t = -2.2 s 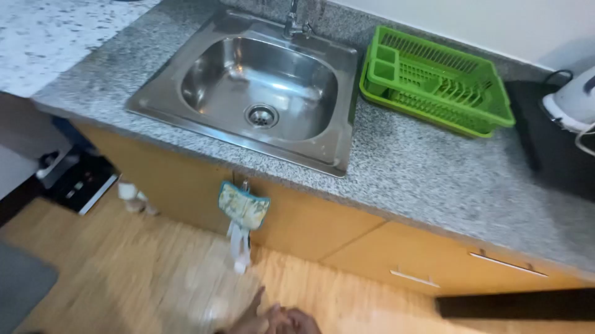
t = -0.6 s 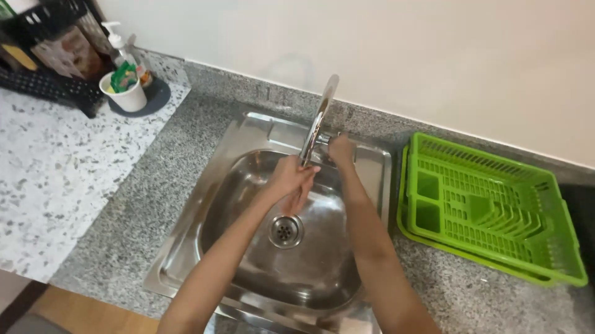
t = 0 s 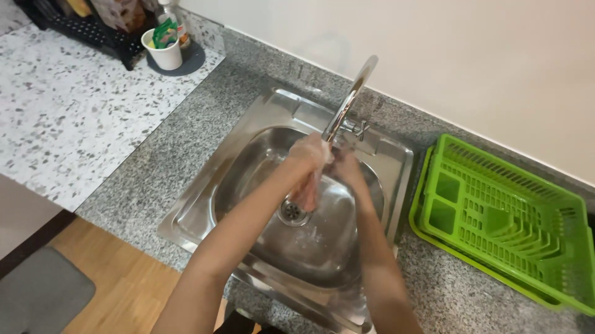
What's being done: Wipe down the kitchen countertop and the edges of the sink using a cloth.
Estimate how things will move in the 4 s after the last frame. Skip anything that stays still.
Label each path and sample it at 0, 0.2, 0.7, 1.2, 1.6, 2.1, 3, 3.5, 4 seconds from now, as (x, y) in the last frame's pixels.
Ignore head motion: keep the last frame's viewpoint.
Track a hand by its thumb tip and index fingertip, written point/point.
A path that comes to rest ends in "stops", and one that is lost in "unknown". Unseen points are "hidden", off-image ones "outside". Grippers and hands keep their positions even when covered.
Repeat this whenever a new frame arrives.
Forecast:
orange cloth: (308, 192) (310, 171) (315, 175) (315, 159) (300, 190) (282, 228) (312, 198) (295, 231) (272, 188)
left hand: (329, 156)/(325, 151) (339, 155)/(335, 155) (323, 150)/(323, 149) (332, 135)/(333, 144) (308, 142)/(311, 159) (298, 194)/(298, 204) (316, 174)/(321, 180) (285, 197)/(287, 219) (266, 188)/(255, 171)
right hand: (335, 160)/(339, 150) (296, 178)/(300, 163) (307, 188)/(315, 177) (301, 171)/(301, 169) (284, 188)/(287, 172) (352, 134)/(365, 116) (303, 211)/(306, 186) (292, 238)/(295, 242) (281, 193)/(282, 186)

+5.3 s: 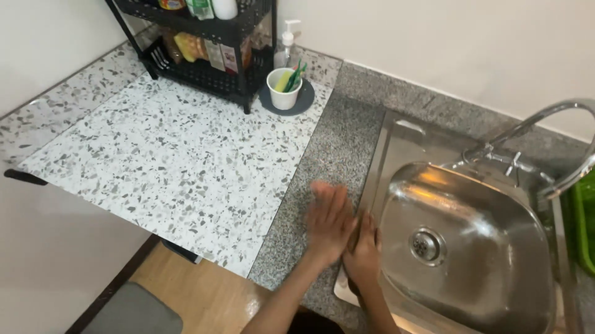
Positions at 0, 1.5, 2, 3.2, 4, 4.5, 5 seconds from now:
orange cloth: (323, 192) (332, 98) (342, 123) (316, 205) (360, 205) (397, 118) (428, 130)
left hand: (350, 220)/(342, 196) (231, 205)/(213, 190) (229, 202)/(211, 188) (229, 204)/(214, 194) (233, 203)/(212, 190) (236, 197)/(219, 182) (240, 195)/(218, 185)
right hand: (343, 234)/(364, 210) (322, 103)/(329, 92) (334, 136)/(332, 124) (300, 207)/(302, 205) (360, 214)/(352, 207) (388, 129)/(396, 113) (420, 134)/(428, 119)

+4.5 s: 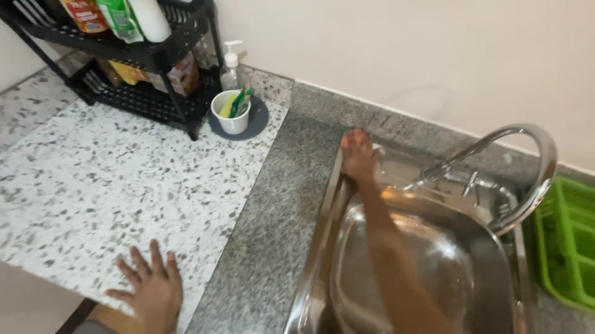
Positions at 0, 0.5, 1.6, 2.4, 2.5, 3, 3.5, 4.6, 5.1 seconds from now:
orange cloth: (352, 140) (384, 151) outside (189, 225) (164, 220) (197, 282) (192, 225) (158, 257) (148, 173)
left hand: (175, 258)/(155, 241) (179, 255)/(156, 243) (183, 251)/(164, 241) (193, 220)/(193, 215) (171, 221)/(156, 210) (191, 260)/(192, 246) (209, 226)/(193, 210) (181, 267)/(170, 275) (136, 174)/(134, 158)
right hand: (344, 152)/(351, 134) (377, 155)/(383, 139) outside (293, 248)/(299, 222) (289, 250)/(297, 221) (289, 250)/(294, 224) (287, 254)/(293, 230) (285, 254)/(286, 233) (286, 254)/(287, 233)

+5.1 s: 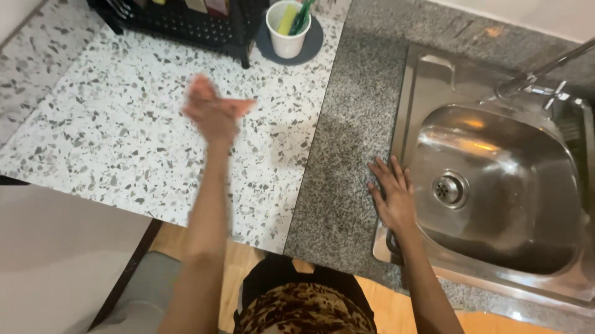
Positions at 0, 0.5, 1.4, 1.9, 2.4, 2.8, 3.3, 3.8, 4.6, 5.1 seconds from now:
orange cloth: (214, 100) (288, 180) (302, 153) (115, 114) (163, 144) (195, 101) (340, 172) (373, 142) (392, 139) (431, 137)
left hand: (205, 101)/(194, 82) (307, 193)/(299, 171) (319, 165)/(312, 144) (133, 110)/(123, 106) (180, 175)/(175, 124) (209, 96)/(213, 83) (325, 148)/(330, 110) (351, 148)/(359, 129) (350, 194)/(361, 148) (395, 118)/(403, 106)
right hand: (369, 185)/(368, 165) (369, 184)/(370, 163) (371, 182)/(370, 163) (369, 183)/(368, 165) (369, 181)/(369, 162) (358, 169)/(360, 155) (339, 142)/(343, 127) (401, 134)/(399, 120) (430, 107)/(434, 85) (465, 92)/(469, 66)

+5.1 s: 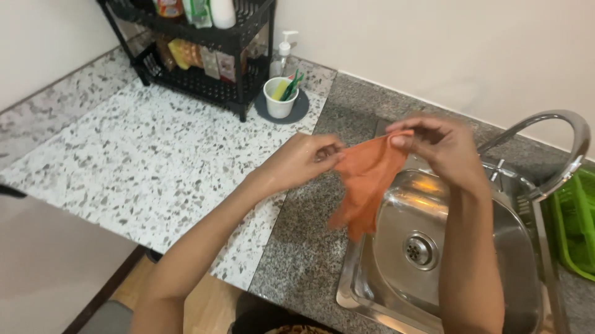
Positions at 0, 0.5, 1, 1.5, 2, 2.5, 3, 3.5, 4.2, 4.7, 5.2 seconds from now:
orange cloth: (367, 178) (363, 154) (328, 145) (296, 213) (294, 191) (139, 163) (219, 174) (179, 111) (128, 191) stops
left hand: (341, 162)/(348, 155) (319, 159)/(332, 158) (303, 140)/(307, 133) (265, 244)/(276, 243) (315, 197)/(315, 177) (146, 160)/(150, 158) (241, 179)/(239, 165) (200, 116)/(188, 119) (160, 193)/(143, 174) (167, 193)/(148, 176) (164, 190)/(147, 175)
right hand: (387, 146)/(389, 130) (386, 142)/(386, 133) (365, 141)/(368, 134) (334, 253)/(327, 249) (338, 187)/(352, 169) (345, 196)/(361, 181) (347, 197)/(360, 181) (347, 199)/(360, 184) (253, 147)/(254, 131) (256, 150)/(256, 145) (253, 158)/(252, 154)

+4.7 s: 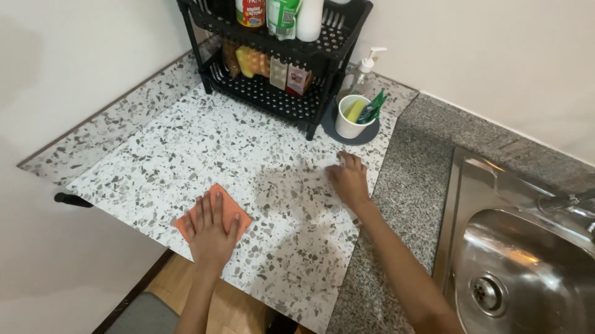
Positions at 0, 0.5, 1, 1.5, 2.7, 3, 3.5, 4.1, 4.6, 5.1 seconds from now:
orange cloth: (213, 218) (211, 216) (210, 210) (215, 205) (265, 256) (270, 258) (279, 257) (290, 262) hidden hidden
chrome faucet handle: outside outside outside outside outside outside outside outside (585, 201) (577, 211)
left hand: (239, 216)/(219, 195) (238, 214)/(219, 195) (235, 208)/(216, 186) (238, 203)/(219, 182) (284, 239)/(260, 220) (286, 241)/(262, 222) (300, 240)/(280, 221) (577, 239)/(564, 234) (591, 216)/(580, 210) (577, 215)/(569, 217)
right hand: (328, 173)/(327, 167) (323, 181)/(321, 176) (335, 240)/(332, 226) (322, 261)/(325, 236) outside (403, 315)/(404, 316) (573, 265)/(580, 271) outside (582, 289)/(582, 283) (557, 276)/(557, 273)

